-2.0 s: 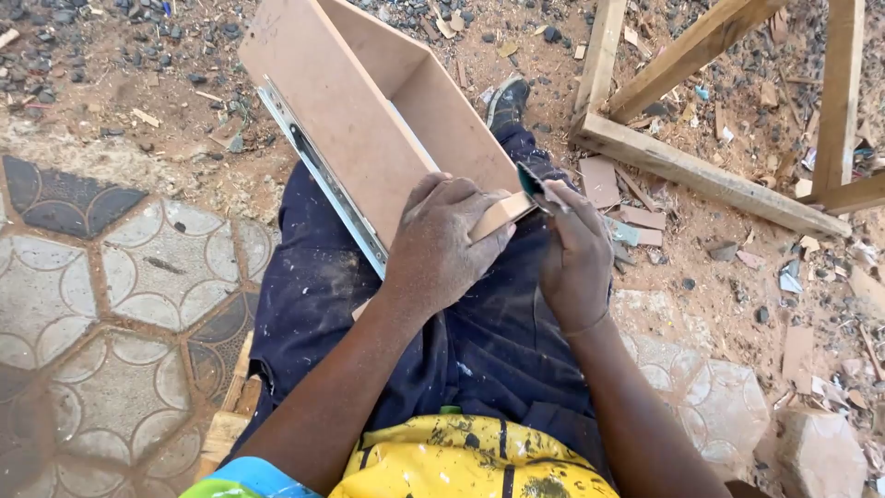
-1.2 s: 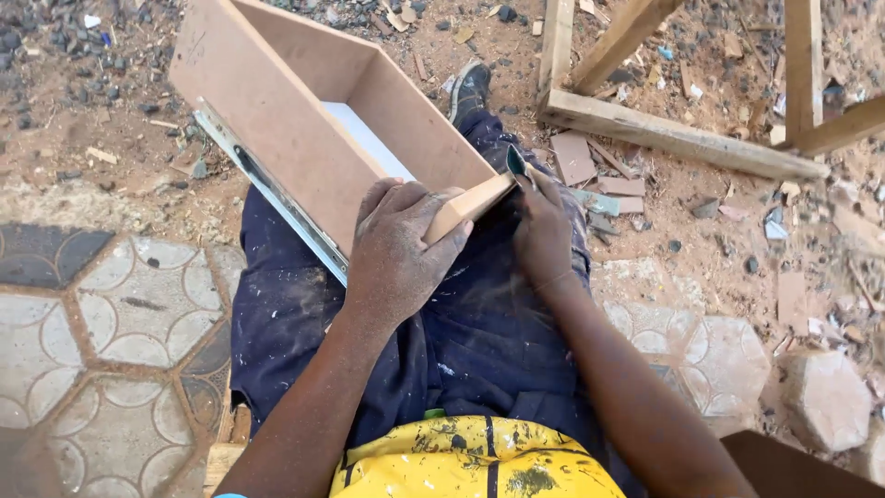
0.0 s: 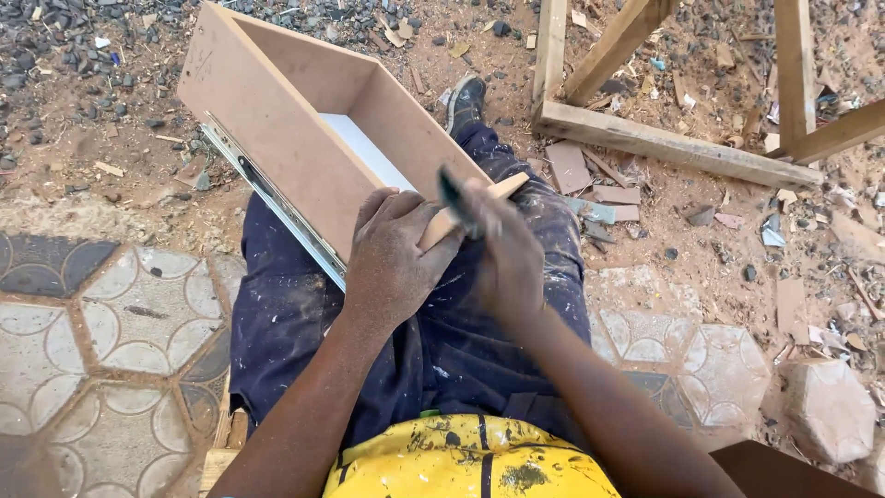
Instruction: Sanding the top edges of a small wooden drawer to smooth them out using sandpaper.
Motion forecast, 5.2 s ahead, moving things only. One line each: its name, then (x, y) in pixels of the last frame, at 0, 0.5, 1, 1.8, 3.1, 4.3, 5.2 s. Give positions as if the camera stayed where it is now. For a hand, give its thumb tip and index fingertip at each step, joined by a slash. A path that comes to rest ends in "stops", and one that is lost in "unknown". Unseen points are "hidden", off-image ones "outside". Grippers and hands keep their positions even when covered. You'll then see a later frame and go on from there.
small wooden drawer with white bottom: (339, 145) (335, 151) (335, 145) (343, 153) (343, 148) (426, 182) (408, 174)
folded teal-backed sandpaper: (459, 199) (483, 176) (449, 190) (505, 167) (501, 156) (518, 162) (584, 154)
left hand: (460, 240)/(443, 215) (462, 237)/(444, 216) (467, 234)/(448, 216) (468, 220)/(446, 179) (474, 160)/(455, 161) (419, 223)/(412, 190) (436, 204)/(421, 224)
right hand: (487, 223)/(464, 196) (513, 206)/(488, 185) (486, 198)/(463, 203) (514, 209)/(507, 180) (489, 218)/(504, 170) (522, 189)/(527, 173) (599, 168)/(590, 165)

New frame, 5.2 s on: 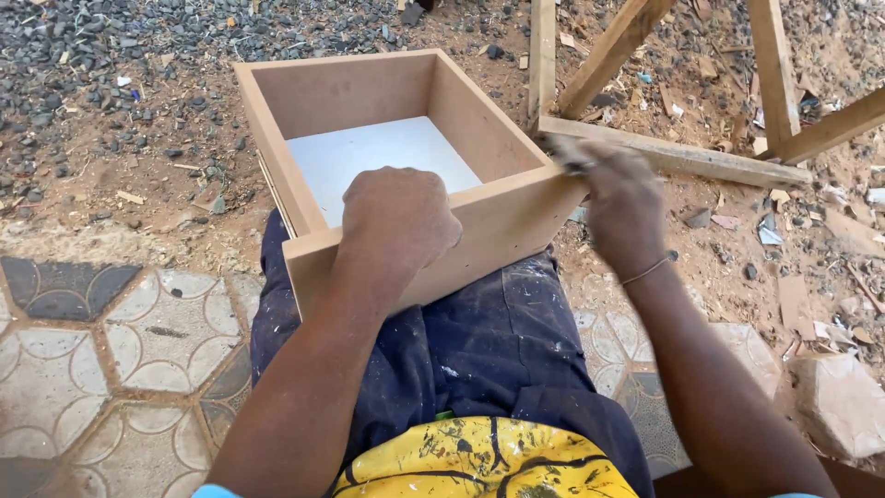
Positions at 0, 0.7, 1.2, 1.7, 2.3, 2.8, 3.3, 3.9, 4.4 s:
small wooden drawer with white bottom: (401, 180) (386, 184) (382, 182) (381, 186) (382, 183) (377, 184) (377, 182) (375, 184) (369, 189)
folded teal-backed sandpaper: (570, 155) (589, 148) (592, 154) (566, 143) (513, 175) (519, 152) (486, 165) (553, 141) (543, 143)
left hand: (429, 207)/(416, 227) (418, 211)/(413, 227) (410, 211)/(404, 220) (413, 211)/(403, 221) (411, 214)/(401, 216) (413, 221)/(401, 210) (416, 220)/(406, 215) (412, 216)/(402, 215) (409, 205)/(396, 216)
right hand: (585, 167)/(576, 165) (565, 177)/(564, 155) (583, 183)/(575, 148) (564, 165)/(554, 148) (501, 219)/(491, 183) (544, 147)/(513, 157) (531, 163)/(496, 179) (573, 138)/(563, 152) (576, 165)/(549, 149)

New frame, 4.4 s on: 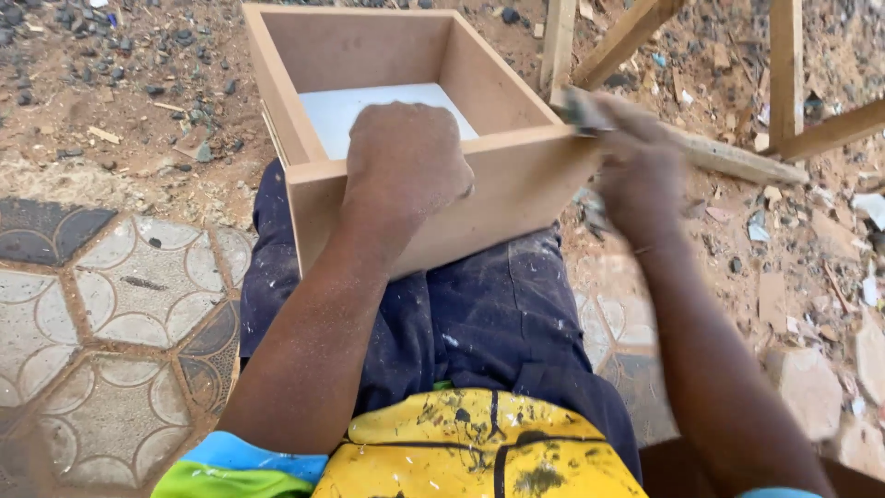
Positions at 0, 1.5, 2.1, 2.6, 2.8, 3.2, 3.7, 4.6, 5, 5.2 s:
small wooden drawer with white bottom: (404, 136) (426, 138) (421, 137) (415, 140) (414, 138) (403, 147) (413, 136) (409, 136) stops
folded teal-backed sandpaper: (585, 112) (543, 115) (618, 99) (666, 134) (632, 137) (607, 124) (616, 145) (686, 120) (552, 122) (587, 109)
left hand: (444, 158)/(428, 169) (462, 186)/(429, 169) (457, 167)/(435, 163) (459, 144)/(451, 147) (457, 158)/(448, 161) (454, 160)/(455, 164) (468, 160)/(460, 168) (459, 166)/(455, 170) (461, 169)/(459, 177) (474, 165)/(467, 169)
right hand: (615, 140)/(589, 120) (589, 129)/(547, 129) (645, 131)/(621, 120) (691, 124)/(663, 156) (642, 118)/(645, 96) (580, 127)/(640, 103) (603, 142)/(635, 110) (670, 107)/(686, 109) (547, 124)/(554, 101) (577, 113)/(582, 99)

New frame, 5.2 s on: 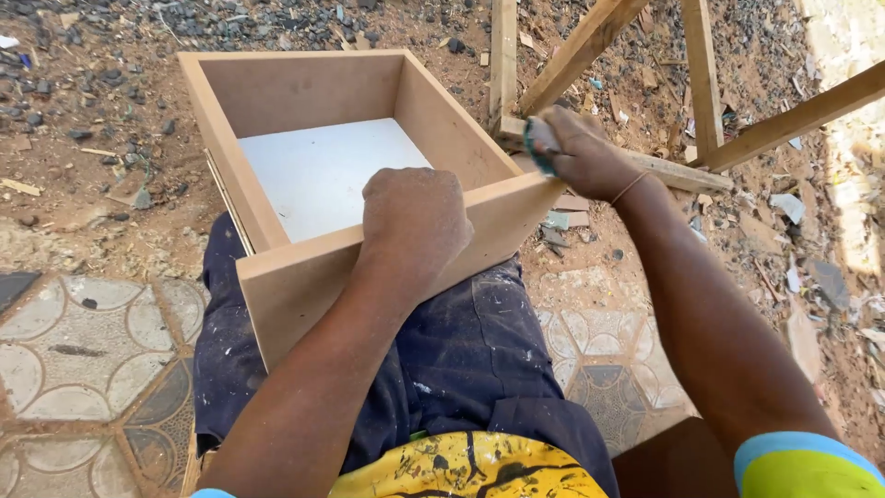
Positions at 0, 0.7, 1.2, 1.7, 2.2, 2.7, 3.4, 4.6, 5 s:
folded teal-backed sandpaper: (541, 147) (604, 155) (603, 170) (568, 191) (648, 140) (557, 164) (525, 211) (629, 222) (529, 194)
left hand: (436, 216)/(429, 222) (447, 216)/(429, 225) (435, 222)/(424, 232) (443, 219)/(431, 232) (450, 221)/(426, 222) (454, 219)/(424, 218) (444, 221)/(431, 224) (444, 209)/(437, 220) (442, 219)/(431, 229)
right hand: (531, 152)/(535, 136) (568, 157)/(600, 153) (576, 166)/(606, 163) (538, 179)/(570, 173) (637, 136)/(659, 137) (575, 209)/(572, 142) (558, 214)/(519, 192) (612, 242)/(625, 225) (514, 221)/(538, 165)

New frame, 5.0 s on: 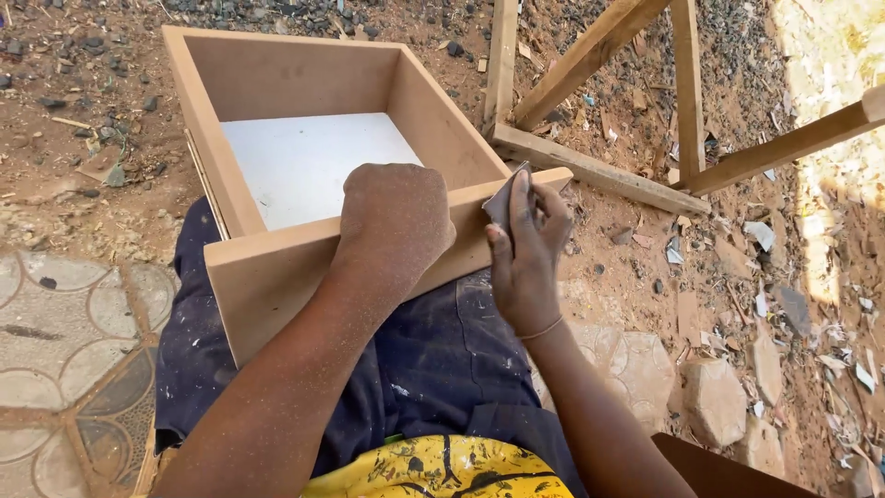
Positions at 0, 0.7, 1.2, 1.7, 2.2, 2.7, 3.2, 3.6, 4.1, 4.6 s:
folded teal-backed sandpaper: (507, 198) (589, 161) (572, 164) (542, 171) (528, 181) (580, 159) (582, 148) (584, 152) (584, 142) (546, 139)
left hand: (419, 219)/(407, 229) (424, 216)/(413, 225) (412, 226)/(403, 237) (419, 219)/(410, 231) (414, 227)/(404, 234) (435, 226)/(407, 227) (435, 219)/(408, 211) (429, 225)/(408, 219) (427, 221)/(412, 220) (429, 221)/(417, 230)
right hand: (491, 224)/(517, 170) (569, 161)/(588, 139) (559, 156)/(555, 160) (530, 171)/(528, 166) (524, 179)/(520, 171) (579, 159)/(581, 176) (562, 146)/(565, 151) (558, 161)/(566, 160) (565, 144)/(580, 150) (537, 159)/(532, 152)

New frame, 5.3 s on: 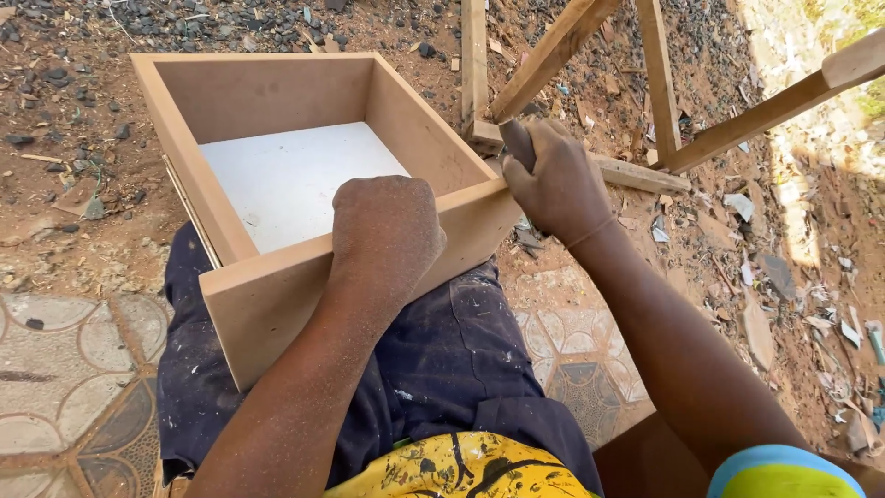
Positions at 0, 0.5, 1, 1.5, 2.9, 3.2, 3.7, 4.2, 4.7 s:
small wooden drawer with white bottom: (326, 205) (324, 209) (324, 218) (324, 219) (349, 225) (360, 223) (363, 220) (354, 232) (368, 227)
folded teal-backed sandpaper: (517, 144) (536, 131) (459, 173) (454, 179) (515, 148) (406, 205) (555, 173) (497, 168) (528, 156)
left hand: (417, 226)/(406, 230) (412, 224)/(399, 231) (440, 220)/(397, 220) (439, 150)/(391, 210) (397, 112)/(381, 188) (412, 100)/(381, 160) (419, 95)/(396, 162) (383, 93)/(392, 134) (405, 95)/(396, 160)
right hand: (515, 165)/(516, 150) (534, 152)/(533, 139) (463, 176)/(453, 177) (455, 185)/(454, 177) (513, 158)/(526, 123) (393, 249)/(416, 176) (511, 199)/(546, 156) (498, 190)/(514, 149) (546, 158)/(532, 169)

